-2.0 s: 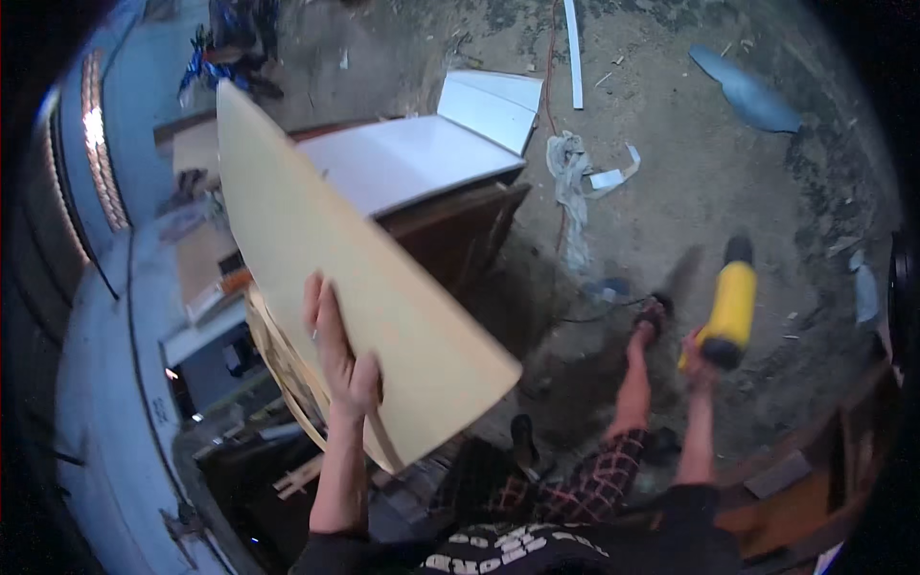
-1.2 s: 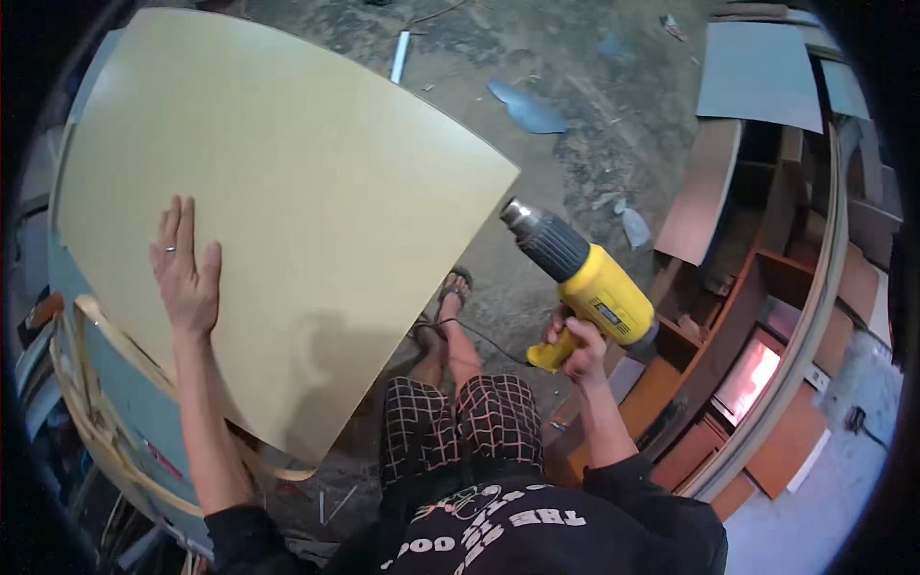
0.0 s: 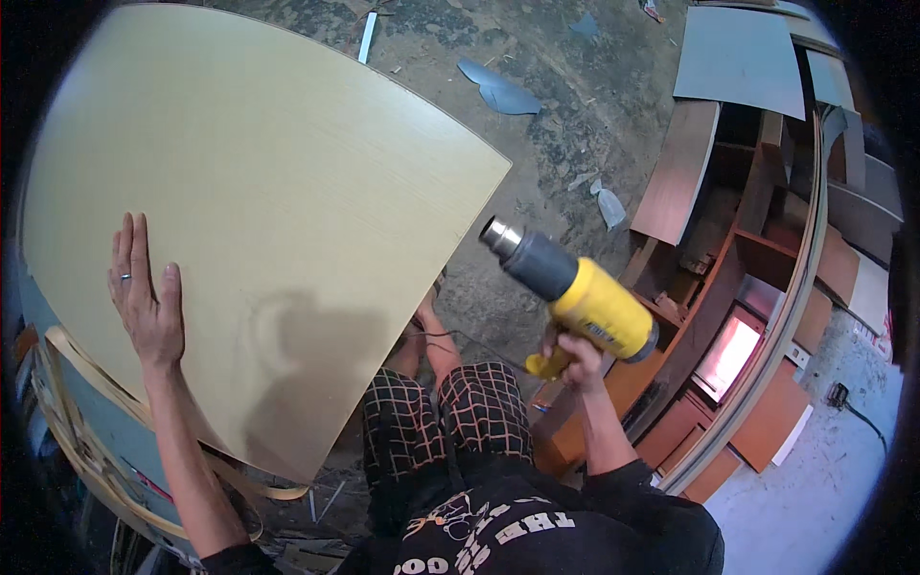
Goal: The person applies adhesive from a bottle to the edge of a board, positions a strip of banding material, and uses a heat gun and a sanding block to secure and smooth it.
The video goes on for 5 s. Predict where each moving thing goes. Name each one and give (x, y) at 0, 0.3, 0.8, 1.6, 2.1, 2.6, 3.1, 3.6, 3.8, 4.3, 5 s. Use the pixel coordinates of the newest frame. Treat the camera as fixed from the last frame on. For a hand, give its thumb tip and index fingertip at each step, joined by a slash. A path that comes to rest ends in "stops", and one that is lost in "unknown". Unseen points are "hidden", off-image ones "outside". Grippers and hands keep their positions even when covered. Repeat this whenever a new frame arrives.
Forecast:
yellow heat gun: (582, 298) (587, 286) (559, 329) (593, 277) (590, 281) (586, 293) (573, 263) (540, 254) (538, 255) (472, 338) (400, 418)
left hand: (165, 261)/(140, 215) (166, 262)/(140, 216) (168, 259)/(141, 213) (167, 261)/(140, 214) (167, 261)/(139, 216) (167, 262)/(140, 216) (162, 263)/(136, 219) (165, 265)/(138, 221) (167, 262)/(140, 219) (171, 245)/(146, 202) (171, 214)/(159, 167)
right hand: (560, 340)/(546, 322) (566, 328)/(556, 307) (542, 368)/(543, 346) (576, 320)/(567, 301) (575, 319)/(568, 302) (561, 335)/(557, 323) (548, 305)/(549, 290) (532, 294)/(530, 281) (527, 300)/(527, 282) (479, 368)/(483, 344) (402, 447)/(400, 426)

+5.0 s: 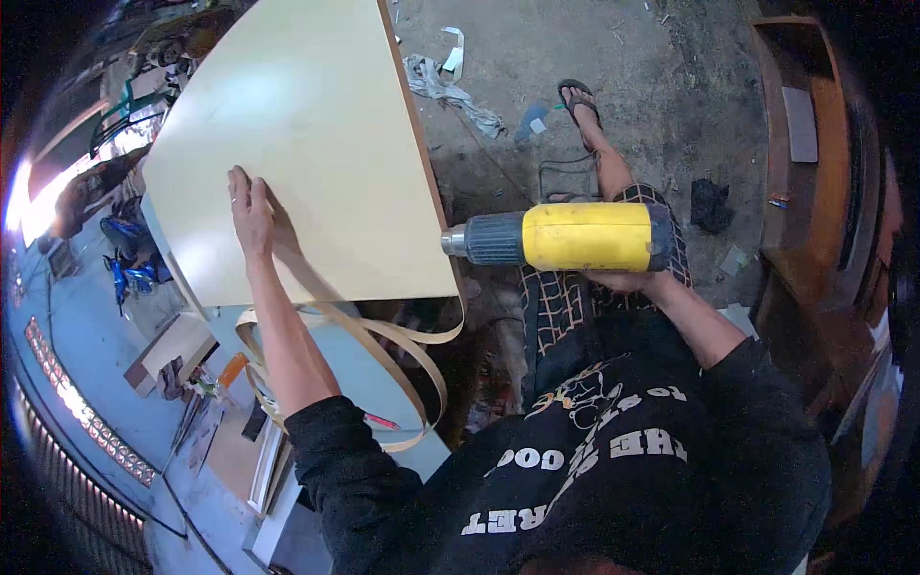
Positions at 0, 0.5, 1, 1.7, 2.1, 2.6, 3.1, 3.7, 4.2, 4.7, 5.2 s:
yellow heat gun: (563, 239) (566, 256) (525, 340) (559, 259) (561, 245) (565, 249) (563, 217) (512, 385) (468, 456) (432, 460) (403, 473)
long beige edge banding strip: (352, 367) (352, 367) (317, 414) (342, 392) (340, 389) (333, 382) (337, 388) (330, 397) stops
left hand: (256, 179)/(239, 167) (294, 221)/(282, 200) (412, 449)/(405, 441) (531, 401)/(519, 394) (465, 324)/(442, 318) (448, 311)/(437, 320) (446, 319)/(440, 313) (566, 379)/(561, 370) (517, 408)/(509, 401) (447, 443)/(458, 434) (427, 458)/(430, 456)
right hand: (581, 275)/(570, 250) (582, 286)/(574, 264) (554, 315)/(522, 290) (611, 251)/(588, 234) (594, 247)/(593, 243) (586, 253)/(583, 251) (591, 226)/(586, 217) (553, 359)/(492, 345) (489, 454)/(479, 453) (466, 429)/(459, 415) (516, 259)/(511, 245)

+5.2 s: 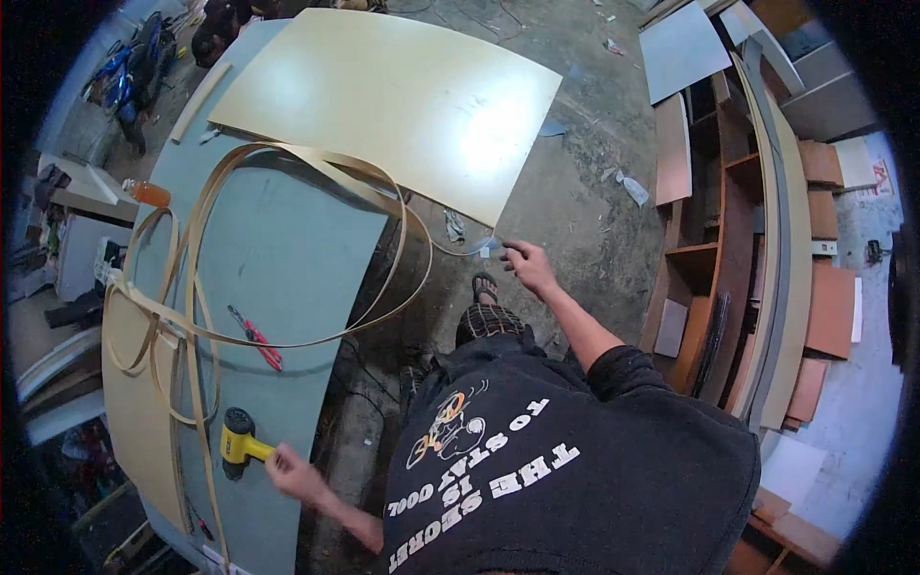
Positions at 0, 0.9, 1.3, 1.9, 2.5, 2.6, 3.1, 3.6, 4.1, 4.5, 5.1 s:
long beige edge banding strip: (273, 252) (273, 248) (264, 252) (264, 252) (256, 252) (257, 246) (290, 266) stops
left hand: (286, 439)/(285, 444) (457, 250)/(450, 255) (448, 251)/(442, 258) (447, 258)/(442, 264) (446, 260)/(438, 243) (448, 263)/(441, 246) (492, 206)/(480, 182) (525, 258)/(516, 260) (545, 397)/(548, 394) (496, 495)/(489, 493) (467, 546)/(466, 546)
right hand: (507, 253)/(502, 249) (495, 232)/(503, 208) (483, 237)/(486, 208) (477, 232)/(481, 220) (500, 184)/(500, 169) (521, 164)/(525, 152) (538, 150)/(538, 144) (555, 204)/(564, 206) (508, 251)/(516, 246) (463, 484)/(474, 469) (460, 564)/(465, 546)

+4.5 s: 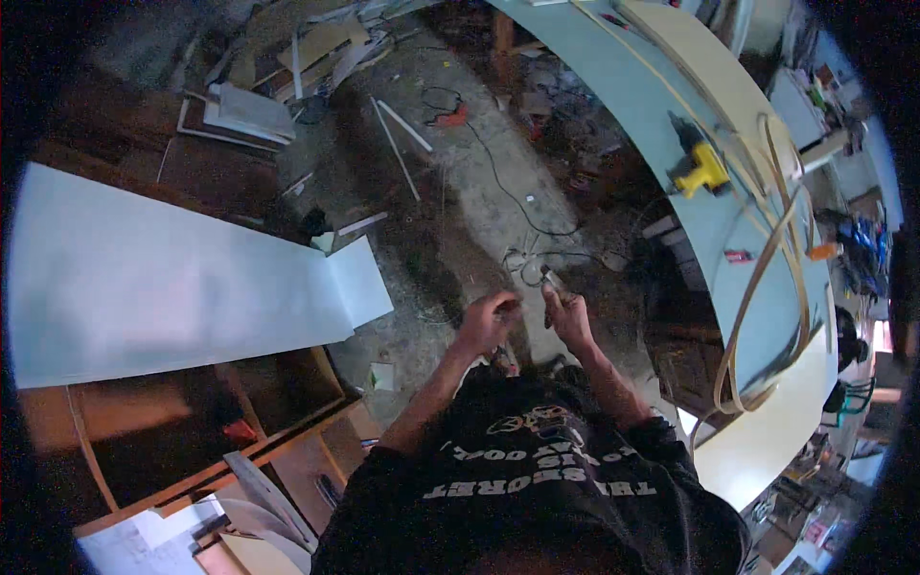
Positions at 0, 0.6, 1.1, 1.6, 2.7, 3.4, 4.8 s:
long white sanding block: (361, 223) (361, 223) (361, 223) (360, 240) (539, 435) (638, 517) (679, 513)
left hand: (517, 310)/(514, 301) (446, 215)/(442, 212) (406, 201)/(403, 205) (384, 239)/(384, 245) (505, 400)/(507, 399) (730, 438)/(740, 439) (748, 426)/(759, 432)
right hand: (548, 290)/(543, 308) (448, 193)/(453, 215) (433, 198)/(438, 200) (440, 242)/(451, 251) (536, 425)/(541, 428) (640, 522)/(638, 518) (675, 516)/(676, 512)

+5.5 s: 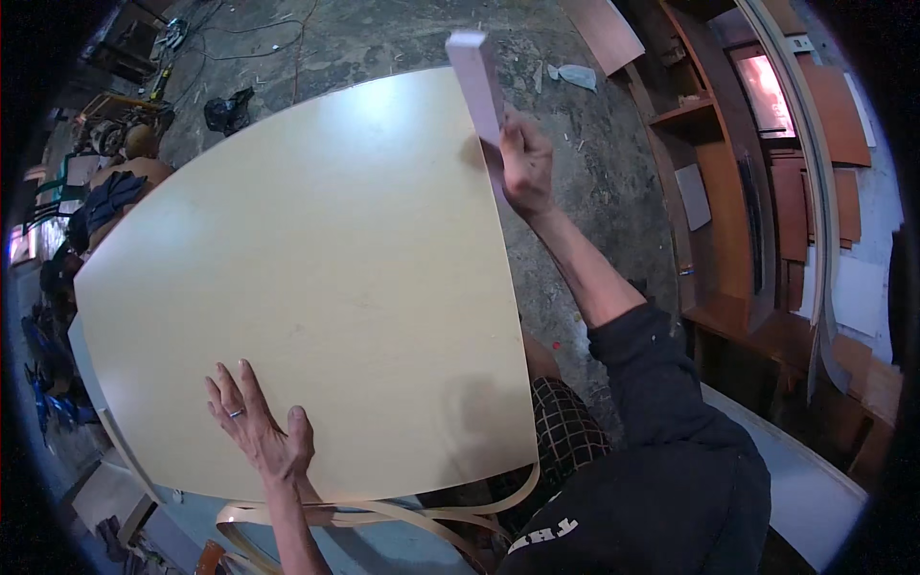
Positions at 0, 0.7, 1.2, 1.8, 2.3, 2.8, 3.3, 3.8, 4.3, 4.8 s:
long beige edge banding strip: (352, 525) (352, 525) (352, 525) (352, 525) (352, 525) (352, 525) (342, 500) (359, 507) stops
long white sanding block: (483, 112) (622, 261) (535, 555) (473, 544) outside stops
red utility knife: outside outside outside outside outside (630, 528) (590, 452) (585, 433) (587, 444) (585, 447)
left hand: (298, 403)/(241, 363) (341, 452)/(331, 438) outside (419, 569)/(408, 574) outside (601, 537)/(572, 535) (559, 426)/(545, 431) (563, 430)/(554, 437) stops
right hand: (507, 124)/(487, 128) (632, 240)/(607, 228) (578, 545)/(545, 532) (478, 553)/(466, 542) outside (623, 499)/(607, 485) (602, 424)/(596, 412) (597, 408)/(596, 394) (601, 418)/(601, 400) (601, 421)/(601, 402)

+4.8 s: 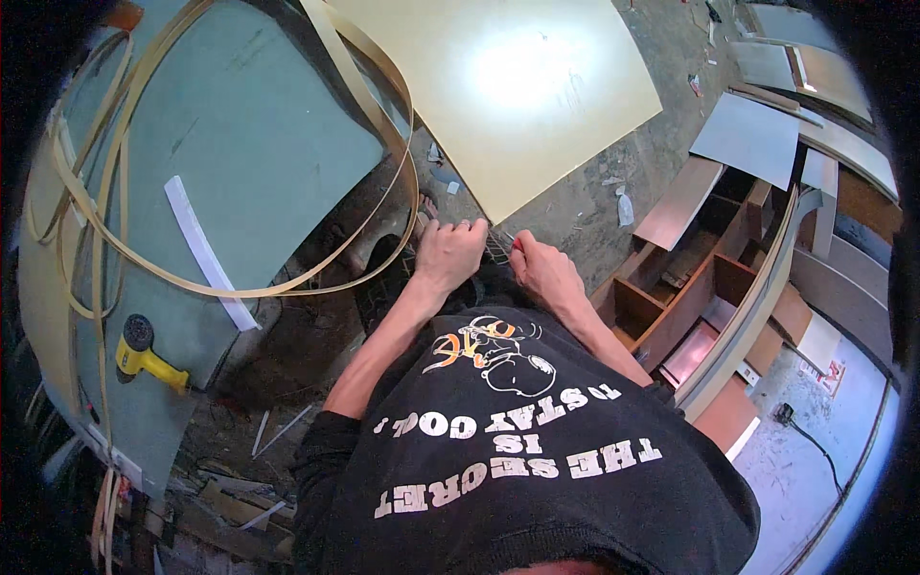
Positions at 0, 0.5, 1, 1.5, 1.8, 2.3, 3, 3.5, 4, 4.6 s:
red utility knife: (512, 241) (512, 241) (510, 241) (508, 241) (504, 239) (501, 239) (498, 230) (490, 235) (483, 225) (480, 228)
left hand: (481, 235)/(471, 238) (482, 235)/(471, 237) (482, 235)/(471, 238) (480, 234)/(470, 237) (477, 237)/(469, 240) (477, 234)/(468, 239) (468, 228)/(456, 235) (466, 229)/(458, 232) (464, 225)/(454, 227) (460, 222)/(445, 226)
right hand: (516, 254)/(523, 248) (516, 252)/(522, 248) (514, 253)/(520, 247) (512, 254)/(522, 249) (505, 253)/(514, 247) (504, 253)/(513, 248) (504, 243)/(512, 240) (493, 246)/(502, 243) (485, 233)/(492, 231) (483, 242)/(490, 242)

